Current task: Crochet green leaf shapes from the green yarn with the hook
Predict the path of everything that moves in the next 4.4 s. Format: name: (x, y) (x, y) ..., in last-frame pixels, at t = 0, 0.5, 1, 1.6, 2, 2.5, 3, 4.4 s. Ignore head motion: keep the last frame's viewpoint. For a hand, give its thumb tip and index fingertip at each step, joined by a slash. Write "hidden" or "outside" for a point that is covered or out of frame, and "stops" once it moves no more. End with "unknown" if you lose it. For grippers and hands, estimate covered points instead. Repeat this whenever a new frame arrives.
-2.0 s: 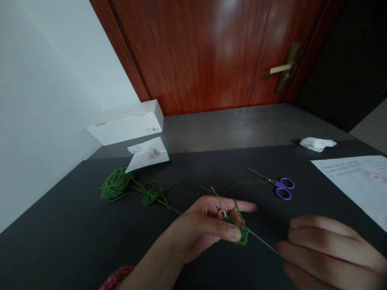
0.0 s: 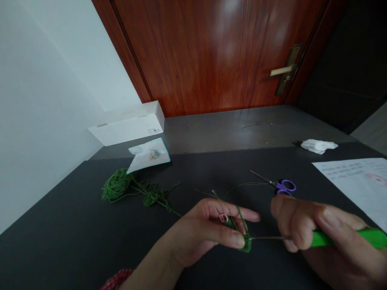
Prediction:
crochet hook with green handle: (330, 238) (292, 262) (293, 250) (281, 210) (279, 206) (297, 201) (303, 200) (319, 208)
small green crocheted leaf piece: (244, 242) (235, 212) (240, 213) (253, 217) (254, 222) (258, 226) (258, 231) (253, 221)
left hand: (250, 248)/(261, 220) (248, 216)/(244, 214) (252, 216)/(235, 184) (258, 222)/(242, 188) (261, 227)/(248, 192) (264, 232)/(252, 197) (261, 231)/(255, 200) (253, 220)/(247, 190)
right hand: (328, 222)/(304, 255) (268, 244)/(253, 244) (266, 233)/(257, 241) (273, 189)/(272, 215) (270, 182)/(280, 212) (279, 178)/(295, 217) (280, 181)/(299, 221) (297, 182)/(301, 224)

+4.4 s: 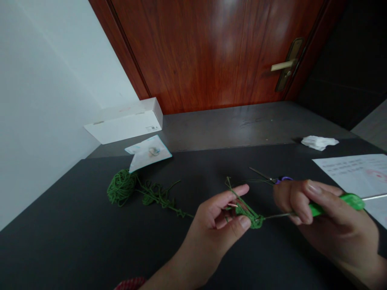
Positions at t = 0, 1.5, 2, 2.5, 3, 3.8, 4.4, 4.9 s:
crochet hook with green handle: (325, 207) (289, 256) (289, 257) (327, 230) (291, 206) (285, 207) (300, 242) (300, 242)
small green crocheted leaf piece: (254, 220) (245, 213) (238, 214) (245, 234) (245, 229) (236, 202) (235, 201) (239, 206)
left hand: (254, 219)/(248, 188) (253, 220)/(243, 184) (242, 223)/(247, 197) (249, 244)/(262, 207) (249, 237)/(259, 201) (244, 205)/(237, 182) (242, 204)/(231, 179) (248, 210)/(237, 183)
right hand: (300, 180)/(306, 223) (279, 283)/(255, 253) outside/(253, 251) (299, 200)/(288, 242) (273, 185)/(276, 214) (278, 187)/(269, 204) (302, 238)/(268, 236) (293, 233)/(267, 244)

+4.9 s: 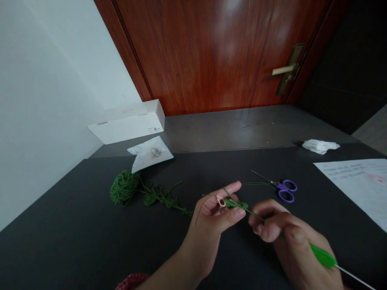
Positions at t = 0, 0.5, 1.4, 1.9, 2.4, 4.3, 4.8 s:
crochet hook with green handle: (298, 242) (299, 252) (291, 256) (306, 253) (291, 258) hidden (325, 231)
small green crocheted leaf piece: (239, 206) (239, 207) (244, 218) (246, 224) (246, 222) (254, 259) (254, 260)
left hand: (248, 211)/(238, 185) (241, 202)/(241, 185) (250, 219)/(242, 183) (251, 223)/(243, 185) (251, 224)/(238, 179) (253, 260)/(270, 230) (251, 254)/(270, 229)
right hand: (291, 233)/(266, 244) (284, 244)/(260, 247) (295, 289)/(259, 248) (327, 285)/(279, 258) outside/(255, 257) unknown

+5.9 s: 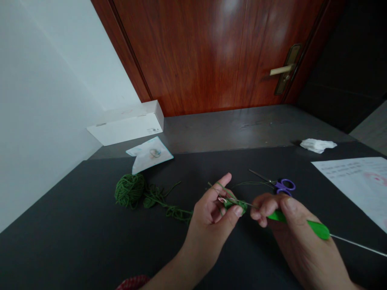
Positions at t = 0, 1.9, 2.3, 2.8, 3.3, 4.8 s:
crochet hook with green handle: (296, 223) hidden (334, 276) (302, 222) (295, 219) (324, 262)
small green crocheted leaf piece: (240, 207) (248, 252) (249, 259) (245, 244) (241, 218) (245, 241)
left hand: (243, 206)/(230, 176) (248, 253)/(264, 223) (248, 259)/(268, 230) (247, 241)/(259, 212) (247, 216)/(241, 187) (249, 241)/(256, 209)

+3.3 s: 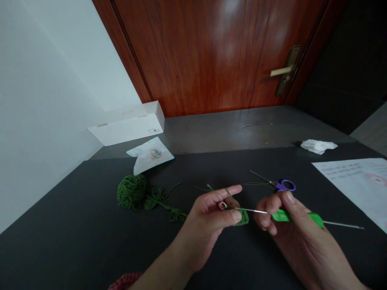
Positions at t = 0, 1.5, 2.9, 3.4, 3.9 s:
crochet hook with green handle: (294, 217) (324, 259) hidden (323, 271) (322, 268)
small green crocheted leaf piece: (242, 217) (246, 239) (243, 247) (243, 250) (243, 244)
left hand: (247, 215)/(242, 187) (250, 239)/(256, 208) (249, 251)/(267, 222) (249, 254)/(266, 219) (254, 248)/(262, 209)
right hand: (283, 193)/(272, 218) (341, 272)/(295, 268) unknown

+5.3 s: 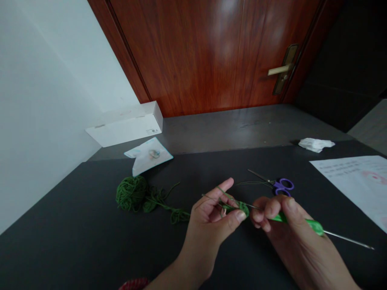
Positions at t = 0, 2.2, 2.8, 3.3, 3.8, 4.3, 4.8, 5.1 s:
crochet hook with green handle: (293, 222) (345, 266) (342, 281) (302, 222) (295, 228) (289, 219) stops
small green crocheted leaf piece: (242, 209) (250, 261) (246, 263) (248, 237) (248, 215) (250, 217) (250, 218) (245, 220)
left hand: (247, 210)/(235, 183) (256, 267)/(266, 231) (247, 261)/(270, 238) (253, 235)/(256, 211) (256, 226)/(243, 190) (258, 227)/(244, 189) (254, 219)/(248, 200) (245, 217)/(238, 192)
right hand: (286, 201)/(269, 221) (339, 247)/(310, 280) (354, 278)/outside (282, 196)/(280, 232) (257, 222)/(270, 224) (259, 219)/(271, 220) (258, 218)/(273, 218) (253, 219)/(271, 219)

